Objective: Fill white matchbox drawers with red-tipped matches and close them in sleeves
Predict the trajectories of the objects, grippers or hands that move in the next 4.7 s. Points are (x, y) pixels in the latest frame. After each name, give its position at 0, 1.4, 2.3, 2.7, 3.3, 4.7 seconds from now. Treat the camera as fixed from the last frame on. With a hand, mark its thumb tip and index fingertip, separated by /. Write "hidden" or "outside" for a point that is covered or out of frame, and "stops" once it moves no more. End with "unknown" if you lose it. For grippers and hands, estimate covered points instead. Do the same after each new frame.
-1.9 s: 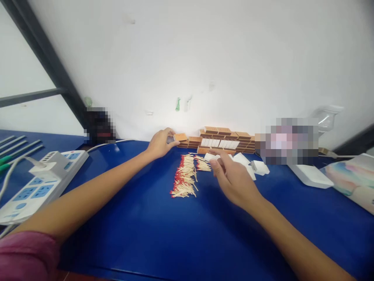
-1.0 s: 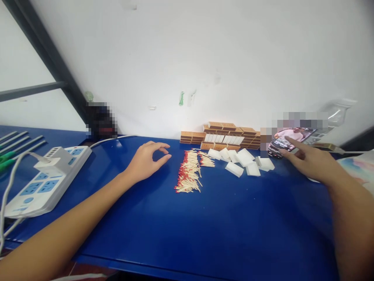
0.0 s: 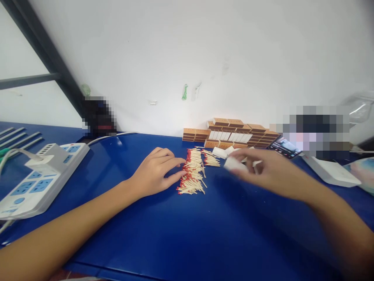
white matchbox drawer: (235, 165) (213, 182) stops
bunch of red-tipped matches: (212, 162) (213, 163) (216, 169) (212, 179) stops
left hand: (184, 172)/(186, 162) (193, 184)/(199, 175) (192, 184)/(196, 175) (192, 184)/(196, 174) (192, 185)/(196, 177) (192, 186)/(197, 179)
right hand: (235, 168)/(234, 159) (217, 166)/(220, 168) (221, 171)/(225, 176) (216, 183)/(216, 183) (215, 184)/(220, 189) (213, 182)/(222, 187)

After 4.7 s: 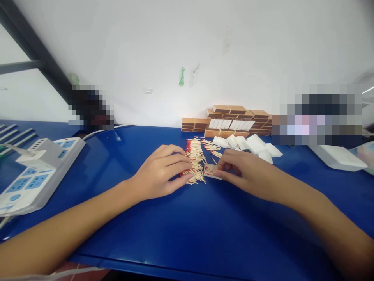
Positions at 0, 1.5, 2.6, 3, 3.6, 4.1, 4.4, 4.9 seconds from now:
white matchbox drawer: (213, 172) (202, 174) (198, 173) (195, 165) (198, 169) (196, 168) (196, 167) (199, 174)
bunch of red-tipped matches: (212, 171) (200, 176) hidden hidden hidden hidden hidden hidden
bunch of red-tipped matches: hidden hidden hidden (216, 153) (216, 153) (217, 153) (216, 158) (201, 174)
left hand: (191, 176)/(196, 169) (198, 192)/(201, 166) (199, 188)/(200, 165) (196, 175)/(193, 157) (196, 180)/(196, 161) (196, 177)/(195, 159) (197, 177)/(194, 159) (200, 186)/(201, 166)
right hand: (213, 171)/(223, 176) (202, 183)/(204, 170) (202, 174)/(203, 176) (222, 153)/(222, 153) (209, 160)/(211, 164) (220, 156)/(222, 156) (219, 156)/(222, 160) (205, 174)/(207, 180)

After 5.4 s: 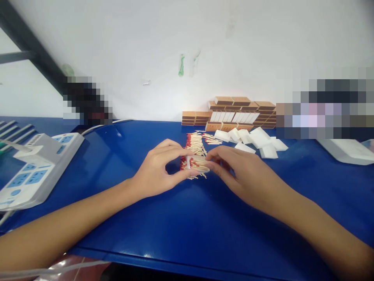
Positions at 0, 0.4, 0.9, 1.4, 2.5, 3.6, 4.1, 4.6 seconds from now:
left hand: (197, 174)/(196, 155) (196, 169)/(193, 152) (198, 174)/(196, 154) (196, 168)/(193, 151) (195, 167)/(191, 151) (196, 176)/(195, 154) (197, 178)/(195, 156) (197, 179)/(195, 157)
right hand: (208, 164)/(208, 164) (206, 164)/(206, 167) (204, 163)/(203, 165) (206, 164)/(203, 167) (208, 166)/(196, 164) (215, 151)/(221, 153) (309, 115)/(303, 100) unknown

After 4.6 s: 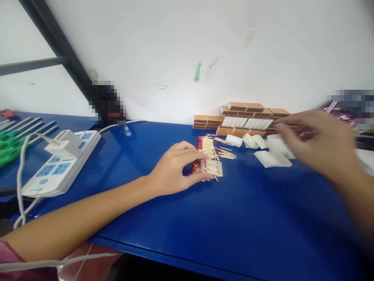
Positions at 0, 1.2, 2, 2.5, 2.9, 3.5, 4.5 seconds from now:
white matchbox drawer: (212, 168) (210, 165) (210, 168) (209, 153) stops
bunch of red-tipped matches: (227, 154) (229, 158) (213, 167) (215, 151) (214, 150) (214, 148) (211, 150)
left hand: (213, 179)/(211, 158) (211, 176)/(209, 156) (214, 179)/(211, 159) (209, 163)/(203, 148) (208, 162)/(203, 147) stops

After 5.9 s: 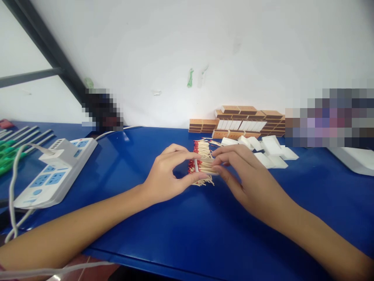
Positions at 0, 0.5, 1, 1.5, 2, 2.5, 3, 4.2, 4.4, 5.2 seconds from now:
left hand: (207, 176)/(203, 158) (204, 170)/(199, 153) (205, 173)/(200, 156) (206, 176)/(201, 158) (209, 185)/(206, 164) (205, 172)/(199, 156) (207, 176)/(202, 158) (205, 170)/(199, 154) (204, 169)/(198, 152) (206, 175)/(202, 157)
right hand: (219, 167)/(215, 167) (232, 152)/(231, 154) (224, 155)/(230, 162) (222, 163)/(227, 167) (212, 174)/(213, 176) (217, 167)/(210, 166) (217, 165)/(216, 165) (226, 155)/(220, 153) (224, 152)/(224, 153) (213, 165)/(214, 170)

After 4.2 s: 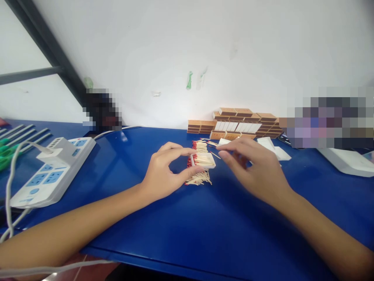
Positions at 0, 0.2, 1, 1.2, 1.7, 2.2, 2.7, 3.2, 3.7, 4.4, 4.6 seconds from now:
bunch of red-tipped matches: (213, 144) (213, 144) (213, 144) (213, 144) (212, 144) (213, 146) (218, 155) (221, 158) (220, 160) stops
right hand: (223, 154)/(218, 153) (221, 152)/(222, 153) (210, 164)/(212, 169) (220, 150)/(218, 151) (216, 146)/(215, 146) (215, 147)/(217, 148) (222, 154)/(226, 159) (224, 158)/(230, 162) (222, 160)/(228, 164) (228, 162)/(233, 167) (230, 162)/(234, 167)

